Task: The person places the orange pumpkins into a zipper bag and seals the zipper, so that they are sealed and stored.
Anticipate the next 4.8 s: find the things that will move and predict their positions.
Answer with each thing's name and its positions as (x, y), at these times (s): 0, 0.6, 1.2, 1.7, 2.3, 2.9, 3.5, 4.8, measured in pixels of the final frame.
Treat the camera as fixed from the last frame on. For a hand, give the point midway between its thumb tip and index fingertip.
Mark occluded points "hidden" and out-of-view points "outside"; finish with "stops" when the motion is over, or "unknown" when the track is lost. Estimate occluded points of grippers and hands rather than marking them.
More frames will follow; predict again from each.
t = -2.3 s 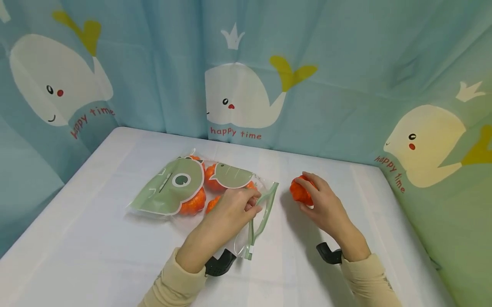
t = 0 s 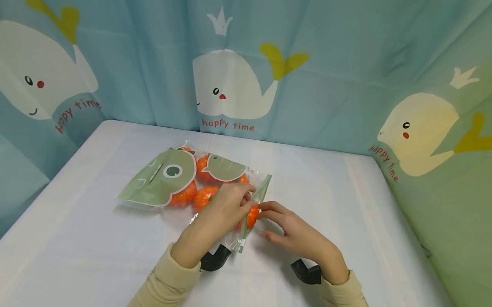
small orange pumpkin: (248, 217) (232, 208) (218, 201) (221, 199) (221, 199) (221, 199) (230, 195) (232, 188)
left hand: (255, 198) (257, 200) (259, 201) (263, 204) (261, 212) (243, 245) (254, 217) (254, 211)
right hand: (258, 228) (246, 229) (246, 234) (253, 223) (271, 211) (273, 218) (270, 218) (259, 225)

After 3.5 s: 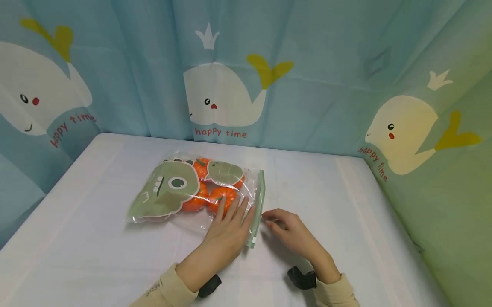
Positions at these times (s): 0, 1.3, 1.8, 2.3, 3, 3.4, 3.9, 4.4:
left hand: (248, 221) (248, 215) (248, 213) (251, 217) (251, 220) (251, 222) (252, 226) (254, 233)
right hand: (263, 221) (254, 229) (253, 230) (256, 222) (257, 204) (258, 196) (260, 189) (264, 185)

